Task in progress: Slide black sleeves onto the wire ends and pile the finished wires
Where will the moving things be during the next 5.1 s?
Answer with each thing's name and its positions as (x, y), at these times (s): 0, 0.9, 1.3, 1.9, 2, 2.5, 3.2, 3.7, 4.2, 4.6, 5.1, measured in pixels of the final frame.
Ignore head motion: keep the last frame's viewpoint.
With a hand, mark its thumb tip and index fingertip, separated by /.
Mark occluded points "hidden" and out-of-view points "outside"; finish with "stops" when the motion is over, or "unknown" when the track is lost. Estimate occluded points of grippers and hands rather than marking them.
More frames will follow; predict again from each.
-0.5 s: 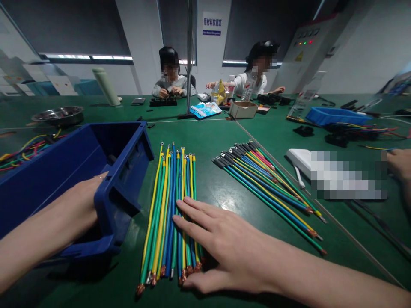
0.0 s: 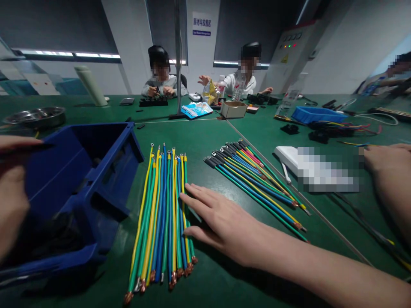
yellow-green wire: (187, 207) (198, 199) (204, 195) (189, 209) (188, 209) (204, 196) (222, 176) (218, 177) (225, 195) (226, 191) (217, 208)
black sleeve: hidden (186, 263) (184, 252) (187, 261) (187, 260) (186, 262) (188, 275) (180, 260) (156, 225) (156, 226) (165, 235)
right hand: (185, 237)/(181, 196) (197, 211)/(192, 198) (202, 201)/(201, 200) (193, 219)/(183, 205) (193, 220)/(182, 206) (203, 205)/(202, 204) (225, 186)/(213, 179) (212, 181)/(220, 188) (206, 201)/(223, 204) (213, 203)/(229, 202) (197, 220)/(214, 221)

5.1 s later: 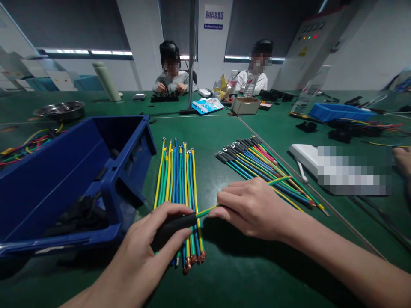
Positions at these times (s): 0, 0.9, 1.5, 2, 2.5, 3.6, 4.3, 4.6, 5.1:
yellow-green wire: (230, 201) (234, 189) (228, 197) (229, 195) (230, 192) (224, 191) (231, 191) stops
black sleeve: (179, 224) (197, 198) (194, 208) (197, 204) (199, 206) (194, 203) (196, 203) (196, 206) (194, 208)
left hand: (190, 229)/(191, 218) (174, 218)/(178, 200) (174, 214)/(183, 206) (176, 213)/(180, 223) (174, 216)/(180, 237) (178, 213)/(175, 211) (174, 209)/(175, 224) (176, 213)/(178, 231) (172, 214)/(172, 238)
right hand: (210, 212)/(226, 215) (219, 194)/(235, 200) (217, 208)/(202, 198) (218, 211)/(203, 193) (220, 197)/(211, 193) (220, 195)/(208, 195) (217, 201)/(209, 190) (214, 206)/(209, 197) (216, 193)/(218, 199)

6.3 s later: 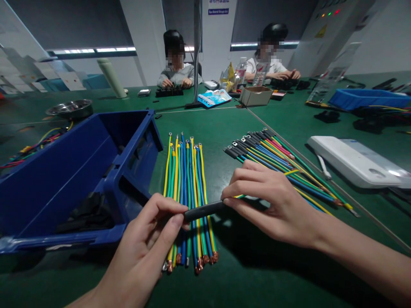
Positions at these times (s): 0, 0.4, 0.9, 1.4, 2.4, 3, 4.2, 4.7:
yellow-green wire: (241, 196) (243, 199) (244, 205) (248, 204) (256, 183) (292, 158) hidden (316, 161)
black sleeve: (204, 210) (205, 211) (204, 220) (202, 218) (217, 166) (258, 132) hidden (289, 133)
left hand: (181, 215)/(187, 216) (186, 216)/(195, 211) (185, 219)/(198, 221) (189, 223)/(196, 219) (198, 242)/(215, 217) (202, 255)/(222, 229) stops
right hand: (229, 202)/(225, 207) (224, 217)/(213, 201) (226, 218)/(214, 215) (223, 213)/(215, 213) (235, 178)/(232, 179) (266, 143)/(266, 145) unknown

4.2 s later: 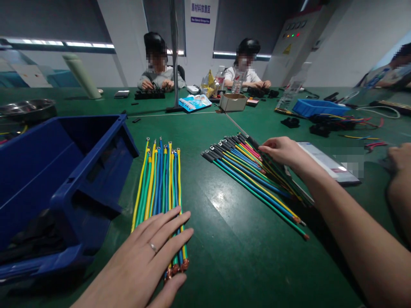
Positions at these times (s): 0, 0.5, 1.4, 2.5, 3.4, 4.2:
black sleeve: hidden (258, 137) (248, 138) hidden hidden hidden
left hand: (172, 263)/(194, 236) (173, 264)/(194, 236) (173, 264)/(195, 236) (174, 263)/(194, 236) (174, 264)/(195, 237) (177, 268)/(182, 217)

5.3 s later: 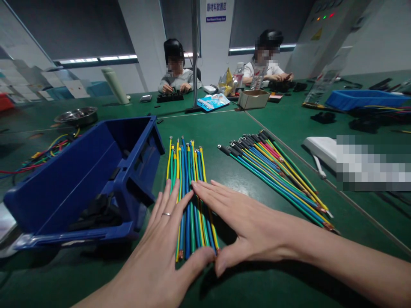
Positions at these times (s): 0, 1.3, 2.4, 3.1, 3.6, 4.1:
blue wire: hidden (198, 199) (198, 199) (198, 199) (198, 208) (227, 192)
left hand: (201, 238)/(193, 192) (205, 292)/(203, 207) (195, 266)/(207, 213) (206, 263)/(208, 207) (210, 287)/(206, 227) (212, 291)/(222, 227)
right hand: (213, 279)/(192, 189) (216, 284)/(195, 192) (212, 284)/(194, 195) (209, 284)/(195, 194) (209, 235)/(194, 199) (216, 193)/(216, 204)

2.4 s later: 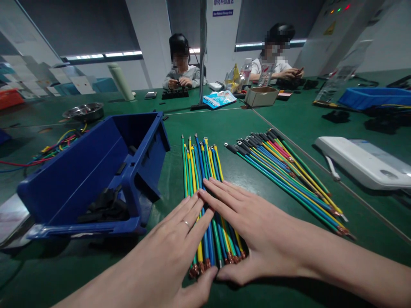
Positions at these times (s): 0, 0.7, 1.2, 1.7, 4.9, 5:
blue wire: (205, 197) (205, 197) (206, 207) (238, 192) (264, 181) (266, 183)
left hand: (203, 264)/(214, 211) (215, 263)/(215, 206) (220, 287)/(215, 227) (223, 292)/(236, 228) unknown
right hand: (221, 284)/(201, 193) (218, 284)/(202, 192) (220, 234)/(202, 197) (227, 193)/(226, 203) (260, 184)/(253, 182) (255, 190)/(260, 189)

